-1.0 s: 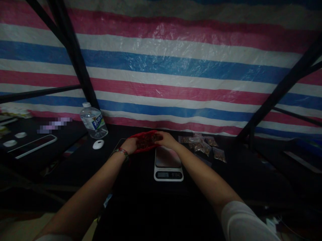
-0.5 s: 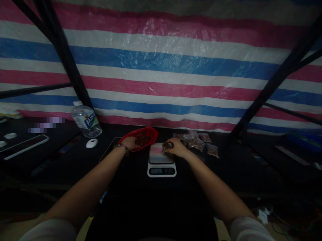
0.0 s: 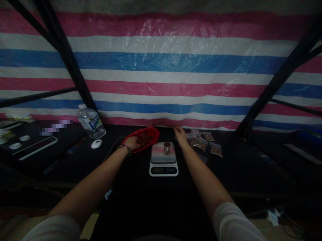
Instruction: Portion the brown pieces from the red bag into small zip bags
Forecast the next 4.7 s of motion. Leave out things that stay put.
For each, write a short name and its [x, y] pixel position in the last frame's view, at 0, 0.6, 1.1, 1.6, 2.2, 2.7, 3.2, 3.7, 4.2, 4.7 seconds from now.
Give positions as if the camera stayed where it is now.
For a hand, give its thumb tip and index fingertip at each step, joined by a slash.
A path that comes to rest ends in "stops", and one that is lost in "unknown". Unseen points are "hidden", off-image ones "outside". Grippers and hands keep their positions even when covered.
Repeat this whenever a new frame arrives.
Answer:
handful of brown pieces: hidden [142, 140] [160, 152] stops
left hand: [140, 146]/[139, 144] [143, 139]/[143, 136] [162, 154]/[162, 152] [146, 140]/[150, 140] [146, 146]/[150, 145] [145, 146]/[146, 145] [145, 142]/[146, 142] [144, 141]/[146, 142] [148, 140]/[150, 140] [161, 147]/[164, 145]

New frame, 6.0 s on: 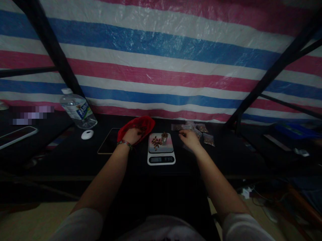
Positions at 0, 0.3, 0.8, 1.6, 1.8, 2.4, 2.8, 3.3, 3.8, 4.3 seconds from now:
small clear zip bag: [187, 147] [187, 146] [190, 142] [188, 145] [187, 144] [188, 133] [161, 118] [152, 122] [153, 124] [156, 129]
left hand: [142, 135]/[144, 133] [139, 133]/[141, 132] [149, 131]/[152, 130] [153, 139]/[155, 137] [144, 136]/[149, 134] [148, 129]/[151, 126] [158, 121]/[157, 121] [154, 125]/[153, 126] [155, 127]/[156, 130] [156, 130]/[158, 132]
right hand: [180, 134]/[178, 133] [186, 150]/[184, 145] [187, 147]/[185, 145] [186, 148]/[184, 147] [186, 149]/[184, 145] [188, 136]/[185, 134] [167, 119]/[164, 115] [154, 128]/[152, 124] [157, 129]/[154, 127] [157, 131]/[156, 129]

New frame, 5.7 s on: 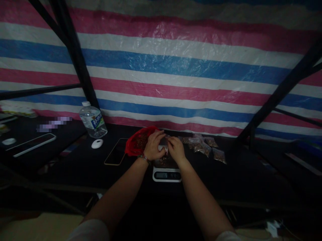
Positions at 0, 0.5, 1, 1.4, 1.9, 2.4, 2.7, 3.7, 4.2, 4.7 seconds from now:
small clear measuring cup: [171, 151] [171, 151] [171, 151] [173, 150] [172, 142] [170, 144] [170, 144] [170, 145] [172, 141] [181, 142]
small clear zip bag: [164, 141] [163, 144] [159, 142] [159, 142] [161, 143] [163, 145] [163, 145] [164, 145] [161, 144] [152, 136]
left hand: [164, 148]/[167, 136] [163, 149]/[167, 137] [164, 147]/[162, 136] [164, 147]/[162, 137] [166, 150]/[164, 139] [167, 151]/[166, 141] [168, 150]/[166, 140] [168, 150]/[167, 140] [166, 148]/[165, 139] [156, 136]/[153, 130]
right hand: [168, 142]/[164, 139] [163, 147]/[162, 140] [171, 141]/[170, 135] [172, 154]/[171, 146] [170, 146]/[169, 138] [169, 147]/[168, 142] [169, 146]/[169, 137] [172, 145]/[168, 140] [175, 143]/[173, 136] [181, 145]/[182, 138]

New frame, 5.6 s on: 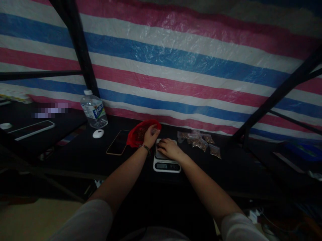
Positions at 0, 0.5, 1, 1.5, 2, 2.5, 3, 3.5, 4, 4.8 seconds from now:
small clear zip bag: [154, 131] [154, 131] [155, 131] [156, 132] [159, 139] [160, 139] [161, 138] [160, 136] [151, 130] [154, 131]
handful of brown pieces: [162, 149] [165, 147] [164, 144] [168, 147] [167, 145] [167, 145] [166, 135] [161, 133] hidden hidden
left hand: [159, 131]/[157, 125] [159, 131]/[157, 126] [159, 131]/[157, 126] [161, 133]/[159, 128] [163, 139]/[163, 136] [164, 140]/[165, 136] [166, 143]/[165, 134] [166, 140]/[165, 133] [156, 129]/[155, 126] [158, 131]/[157, 128]
right hand: [159, 150]/[156, 146] [165, 145]/[162, 143] [162, 143]/[161, 144] [168, 152]/[165, 147] [168, 147]/[165, 148] [169, 146]/[166, 146] [165, 137]/[162, 136] [160, 137]/[158, 134] [163, 137]/[160, 137] [165, 148]/[162, 149]

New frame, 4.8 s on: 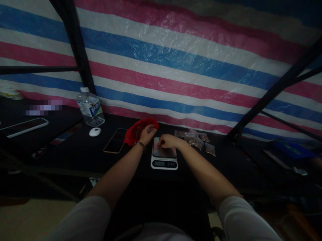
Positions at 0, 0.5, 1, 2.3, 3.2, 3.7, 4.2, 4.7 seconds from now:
small clear zip bag: [151, 130] [154, 132] [154, 132] [160, 136] [166, 138] [165, 141] stops
left hand: [156, 130]/[155, 126] [159, 134]/[157, 128] [160, 135]/[158, 128] [163, 137]/[162, 126] [166, 139]/[165, 138] [164, 135]/[163, 137] [162, 132]/[161, 133] [163, 133]/[161, 133]
right hand: [162, 146]/[159, 147] [161, 132]/[159, 131] [165, 131]/[160, 131] [163, 137]/[162, 134] [170, 133]/[169, 134] stops

